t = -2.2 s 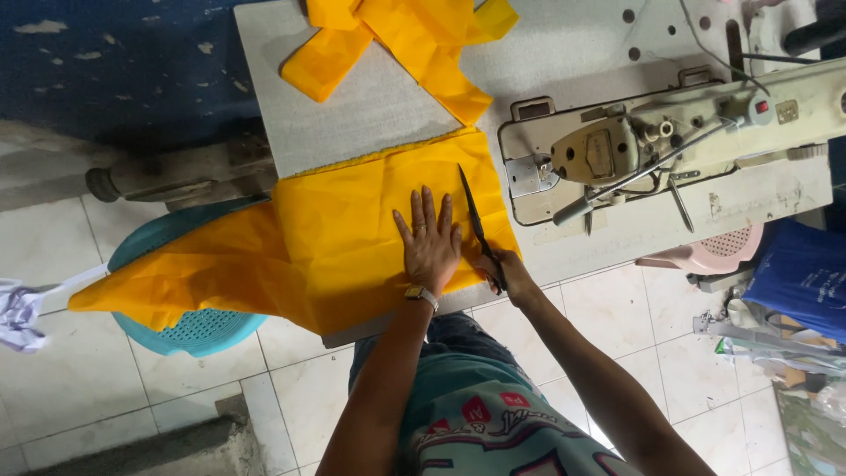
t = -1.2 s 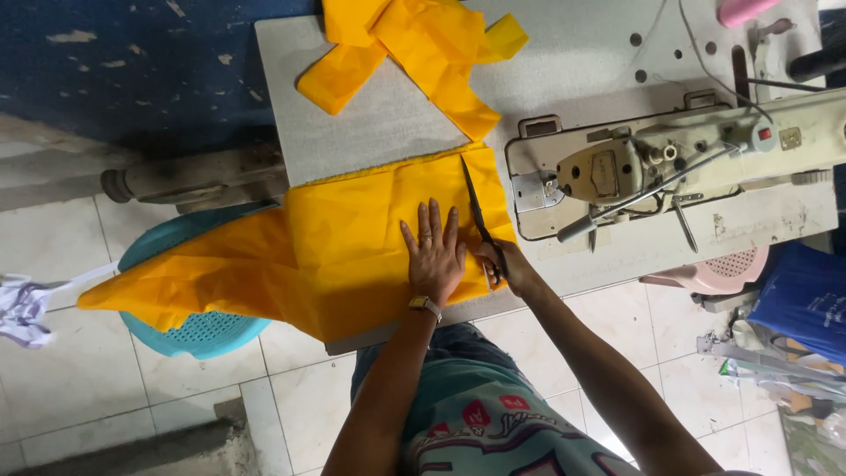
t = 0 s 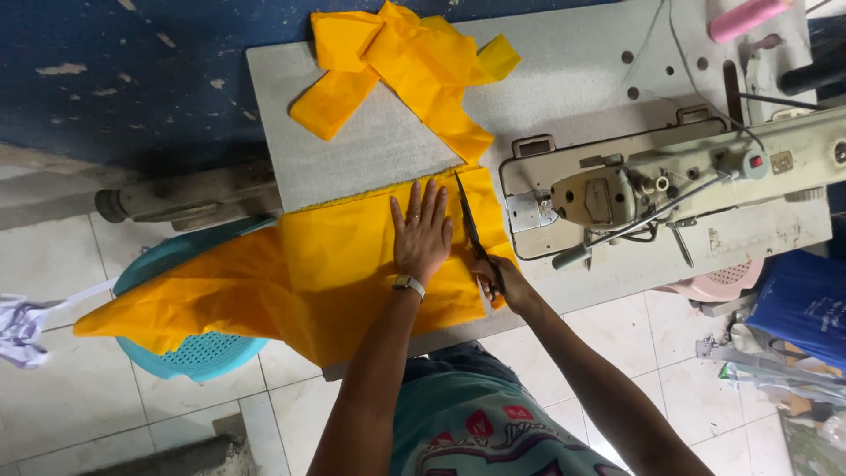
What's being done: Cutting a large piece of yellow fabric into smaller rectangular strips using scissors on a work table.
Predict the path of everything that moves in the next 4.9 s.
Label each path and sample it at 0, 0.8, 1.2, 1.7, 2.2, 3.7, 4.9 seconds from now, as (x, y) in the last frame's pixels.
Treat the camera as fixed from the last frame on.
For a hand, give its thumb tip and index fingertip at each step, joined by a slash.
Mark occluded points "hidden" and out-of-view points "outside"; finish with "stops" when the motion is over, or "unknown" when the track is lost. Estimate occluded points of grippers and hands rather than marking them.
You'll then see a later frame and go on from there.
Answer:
black scissors: (477, 245) (474, 243) (479, 254) (477, 249) (474, 238) (488, 345) (467, 366)
left hand: (451, 218)/(448, 185) (450, 217)/(447, 185) (451, 217)/(448, 185) (450, 216)/(447, 184) (449, 216)/(447, 184) (418, 279)/(413, 249) (423, 271)/(418, 241)
right hand: (470, 262)/(473, 273) (464, 255)/(471, 266) (472, 272)/(479, 283) (468, 267)/(477, 277) (465, 255)/(470, 263) (477, 369)/(477, 372) (455, 392)/(462, 399)

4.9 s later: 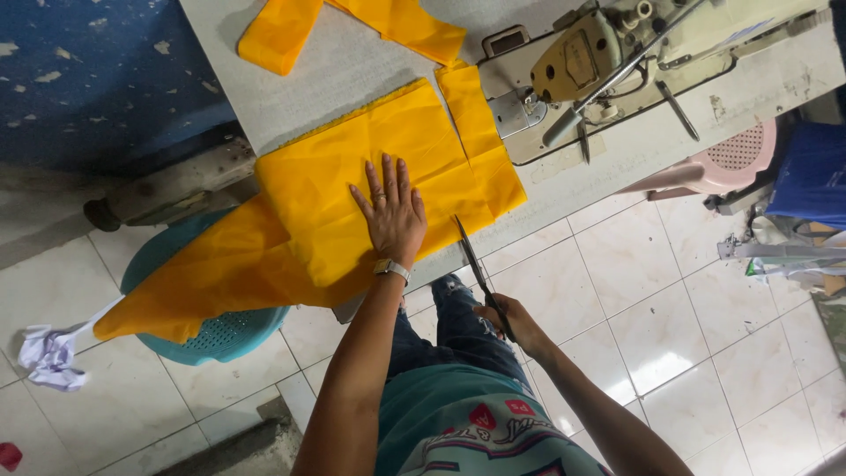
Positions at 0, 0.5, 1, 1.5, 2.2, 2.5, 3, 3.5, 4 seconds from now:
black scissors: (481, 280) (479, 277) (483, 275) (476, 262) (468, 245) (462, 235) (461, 229) (454, 210) (445, 193)
right hand: (473, 307)/(482, 314) (470, 304)/(481, 311) (476, 305)/(488, 312) (470, 289)/(480, 294) (461, 271)/(471, 279) (452, 260)/(463, 268) (455, 254)/(464, 260) (446, 233)/(453, 240) (434, 213)/(445, 224)

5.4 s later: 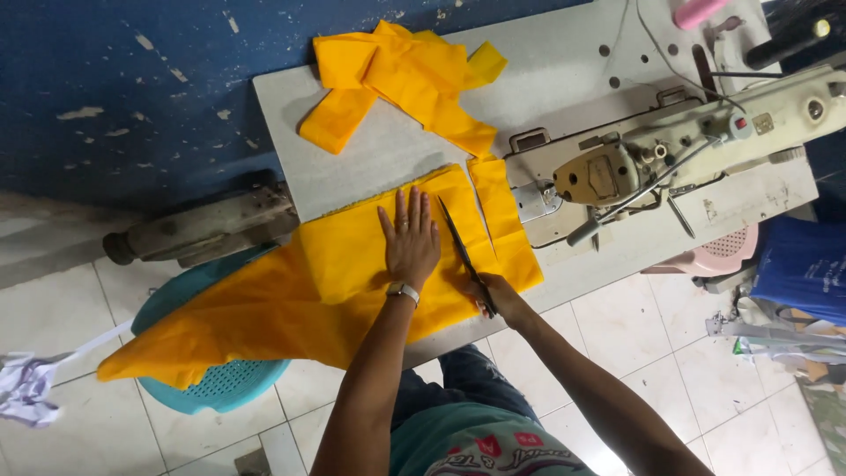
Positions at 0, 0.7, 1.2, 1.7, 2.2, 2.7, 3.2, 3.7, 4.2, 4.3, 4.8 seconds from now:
black scissors: (467, 262) (467, 261) (462, 254) (461, 240) (459, 228) (456, 225) (474, 277) (471, 329) (482, 384) (478, 372) (471, 361)
right hand: (455, 278)/(463, 286) (456, 277)/(464, 286) (456, 272)/(461, 277) (455, 260)/(460, 269) (456, 247)/(460, 253) (448, 242)/(453, 252) (479, 302)/(473, 306) (460, 354)/(470, 362) (472, 412)/(476, 415) (464, 401)/(473, 405) (461, 391)/(473, 396)

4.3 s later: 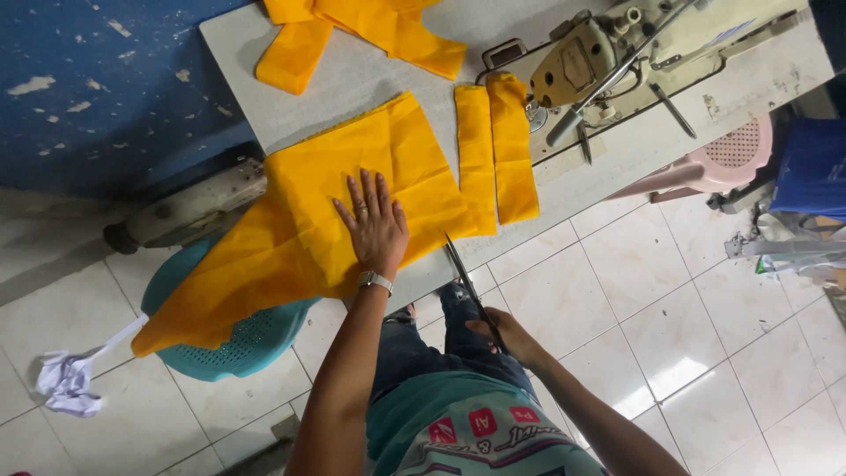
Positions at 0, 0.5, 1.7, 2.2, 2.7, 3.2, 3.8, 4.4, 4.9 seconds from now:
black scissors: (475, 296) (467, 288) (461, 275) (455, 263) (450, 250) (443, 241) (439, 228) (435, 218) (429, 211)
right hand: (463, 325)/(474, 329) (460, 317)/(474, 321) (459, 306)/(468, 312) (452, 292)/(462, 298) (443, 278)/(450, 284) (442, 270)/(446, 275) (434, 252)/(440, 262) (428, 239)/(435, 250) (420, 231)/(431, 243)

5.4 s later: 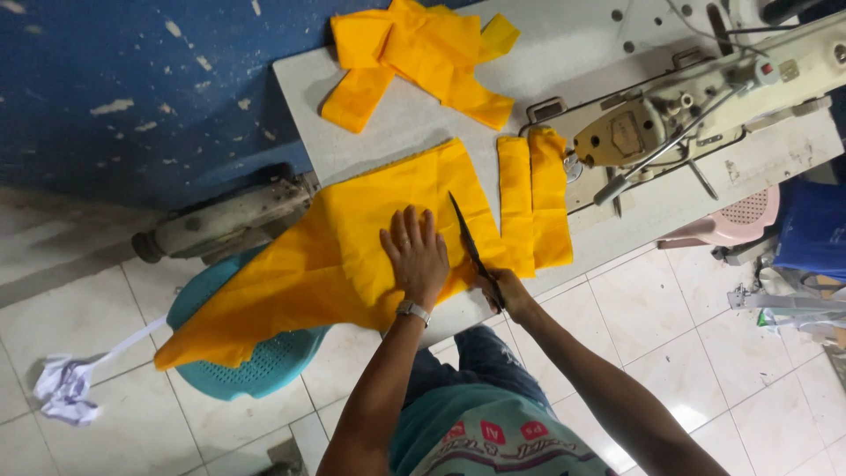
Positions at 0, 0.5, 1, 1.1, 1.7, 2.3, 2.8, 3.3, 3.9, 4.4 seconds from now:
black scissors: (473, 254) (469, 238) (467, 232) (463, 225) (459, 212) (458, 206) (459, 203) (546, 265) (634, 201) (637, 205)
large yellow fabric piece: (344, 257) (344, 257) (344, 257) (344, 257) (344, 257) (344, 257) (344, 257) (344, 260) (347, 289) (350, 331)
left hand: (439, 232)/(428, 207) (430, 189)/(420, 161) (428, 189)/(420, 159) (429, 188)/(420, 159) (429, 189)/(420, 160) (429, 189)/(420, 161) (429, 189)/(420, 161) (427, 186)/(424, 162) (406, 231)/(395, 210) (413, 336)/(396, 323)
right hand: (472, 275)/(478, 286) (461, 257)/(470, 267) (465, 252)/(469, 263) (460, 246)/(465, 259) (453, 232)/(461, 245) (456, 223)/(462, 234) (463, 226)/(465, 233) (534, 281)/(544, 291) (625, 219)/(647, 214) (543, 205)/(551, 200)

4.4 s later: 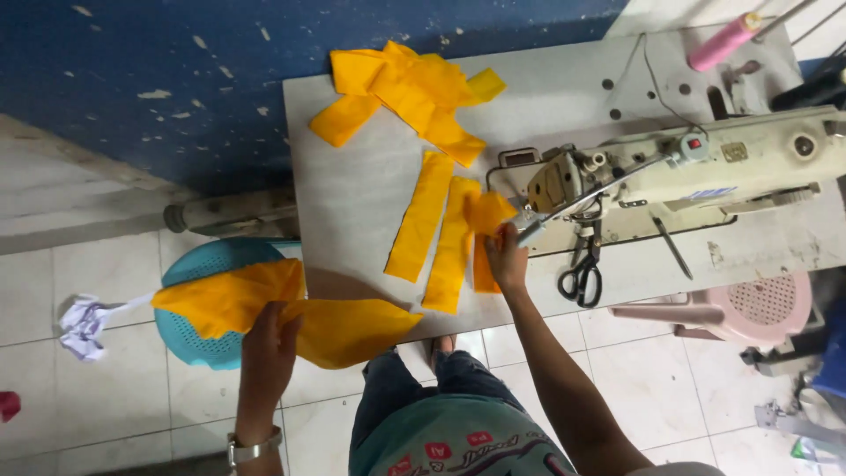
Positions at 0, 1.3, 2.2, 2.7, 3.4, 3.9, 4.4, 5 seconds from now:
large yellow fabric piece: (280, 312) (243, 277) (569, 351) (632, 345) (687, 166) (683, 158) (668, 165) (704, 157)
yellow fabric strip: (489, 231) (414, 91) hidden hidden hidden hidden hidden hidden
yellow fabric strip: (452, 246) (388, 90) hidden hidden hidden hidden hidden hidden
yellow fabric strip: (420, 216) (376, 101) hidden hidden hidden hidden hidden hidden
left hand: (299, 315)/(292, 301) (244, 237)/(243, 231) (338, 286)/(340, 269) (354, 281)/(360, 274) (471, 148)/(470, 134) (591, 174)/(573, 143) (529, 176)/(508, 167) (493, 187)/(480, 169)
right hand: (489, 238)/(498, 235) (408, 117)/(451, 105) outside unknown

